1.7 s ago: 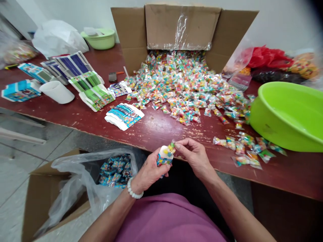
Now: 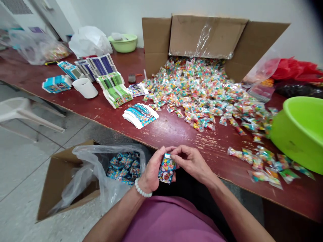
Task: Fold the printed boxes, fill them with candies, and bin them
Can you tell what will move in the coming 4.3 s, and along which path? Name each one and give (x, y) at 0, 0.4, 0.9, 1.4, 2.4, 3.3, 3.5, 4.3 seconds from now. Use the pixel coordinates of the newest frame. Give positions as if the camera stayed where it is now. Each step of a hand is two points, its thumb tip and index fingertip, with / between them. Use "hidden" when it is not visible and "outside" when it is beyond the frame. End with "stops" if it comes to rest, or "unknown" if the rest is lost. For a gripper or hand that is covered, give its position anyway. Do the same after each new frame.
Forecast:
blue printed candy box: (144, 114) (144, 114) (144, 114) (150, 127) (166, 152) (168, 167) (165, 177) (162, 170)
left hand: (166, 148)/(176, 148) (166, 153)/(171, 149) (132, 151)/(133, 146) (129, 140)/(127, 133) (172, 155)/(170, 151) (170, 156)/(163, 145) (165, 150)/(175, 152) (161, 145)/(171, 144)
right hand: (171, 156)/(172, 160) (164, 166)/(164, 162) (150, 118)/(156, 113) (158, 119)/(160, 121) (168, 147)/(165, 153) (171, 151)/(171, 150) (171, 155)/(170, 158) (166, 157)/(167, 161)

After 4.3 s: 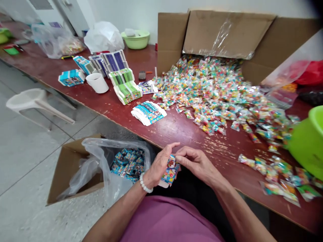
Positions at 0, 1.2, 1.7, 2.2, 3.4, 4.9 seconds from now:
blue printed candy box: (170, 171) (172, 163) (177, 170) (175, 168) (173, 169) hidden
blue printed candy box: (152, 112) (152, 112) (152, 112) (152, 112) (152, 112) (157, 124)
clear packet of colorful candies: hidden (195, 135) (185, 162) (188, 158) hidden hidden
left hand: (171, 146)/(180, 145) (177, 164)/(175, 157) (179, 175)/(186, 165) (178, 173)/(184, 163) (174, 147)/(182, 148) (136, 135)/(135, 130)
right hand: (175, 158)/(175, 163) (200, 135)/(196, 136) (190, 152)/(187, 154) (193, 151)/(190, 153) (179, 157)/(178, 158) (164, 115)/(167, 117)

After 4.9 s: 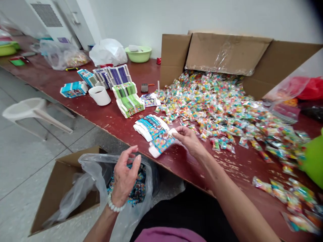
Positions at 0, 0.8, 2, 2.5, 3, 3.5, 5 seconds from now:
blue printed candy box: (163, 143) (189, 182) (181, 196) (177, 193) (186, 197) (169, 223) (191, 205)
left hand: (142, 156)/(140, 149) (199, 185)/(195, 182) (178, 174)/(180, 172) (173, 168)/(183, 169) (184, 179)/(186, 175) (166, 227)/(172, 211) (192, 186)/(192, 177)
right hand: (171, 133)/(174, 134) (190, 172)/(185, 176) (184, 173)/(182, 173) (181, 173)/(181, 174) (195, 161)/(192, 161) (213, 141)/(211, 140) (195, 193)/(189, 183)

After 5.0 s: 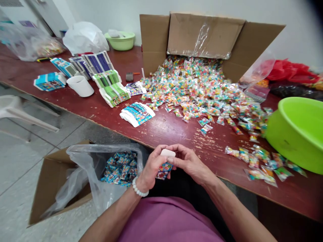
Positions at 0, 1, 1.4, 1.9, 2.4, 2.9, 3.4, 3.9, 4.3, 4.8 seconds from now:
blue printed candy box: (165, 166) (156, 167) hidden hidden hidden hidden hidden hidden hidden hidden
blue printed candy box: (140, 113) (140, 113) (140, 113) (143, 116) (159, 154) (165, 151) (162, 149) (164, 157) (161, 163) (163, 160)
left hand: (169, 155)/(171, 150) (160, 152)/(167, 145) (133, 157)/(133, 149) (128, 137)/(127, 131) (167, 159)/(175, 156) (179, 157)/(174, 156) (166, 149)/(153, 134) (167, 153)/(163, 146) (158, 145)/(170, 154) (160, 143)/(171, 160)
right hand: (169, 158)/(167, 153) (159, 164)/(159, 159) (154, 123)/(156, 121) (151, 114)/(155, 117) (166, 135)/(165, 136) (163, 146)/(162, 153) (166, 143)/(170, 132) (168, 144)/(170, 142) (167, 148)/(166, 150) (165, 144)/(166, 148)

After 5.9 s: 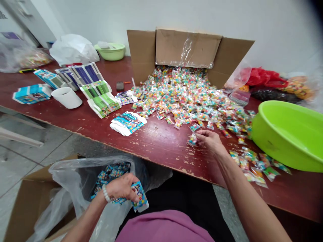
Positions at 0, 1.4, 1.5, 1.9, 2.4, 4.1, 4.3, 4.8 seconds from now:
blue printed candy box: (140, 196) (159, 175) (158, 176) (157, 181) (157, 181) hidden hidden hidden
left hand: (139, 201)/(136, 196) (166, 177)/(164, 163) (165, 176)/(164, 163) (156, 163)/(164, 166) (152, 159)/(165, 173) (122, 175)/(122, 170) (120, 150)/(119, 142) (132, 126)/(126, 126)
right hand: (193, 134)/(196, 135) (170, 155)/(169, 148) (168, 158)/(167, 151) (162, 167)/(159, 167) (160, 171)/(159, 167) (131, 187)/(131, 155) (153, 154)/(153, 143) (155, 153)/(154, 146)

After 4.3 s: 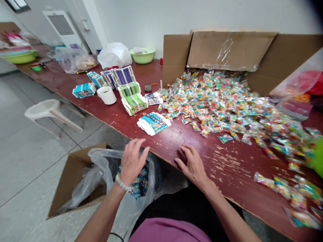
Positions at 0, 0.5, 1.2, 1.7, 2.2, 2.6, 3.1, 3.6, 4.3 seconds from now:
blue printed candy box: (156, 122) (158, 122) (184, 184) (179, 175) (184, 170) (185, 180) (181, 185) (184, 181) (192, 197)
left hand: (148, 148)/(146, 140) (158, 126)/(152, 125) (195, 205)/(193, 194) (194, 182)/(190, 177) (186, 173)/(175, 153) (186, 174)/(184, 169) (178, 161)/(189, 177) (180, 161)/(191, 186) (197, 191)/(196, 186)
right hand: (177, 158)/(178, 146) (179, 158)/(178, 149) (185, 172)/(183, 152) (183, 168)/(175, 169) (189, 165)/(188, 153) (191, 168)/(189, 162) (187, 170)/(187, 173) (187, 165)/(188, 168) (226, 135)/(224, 132)

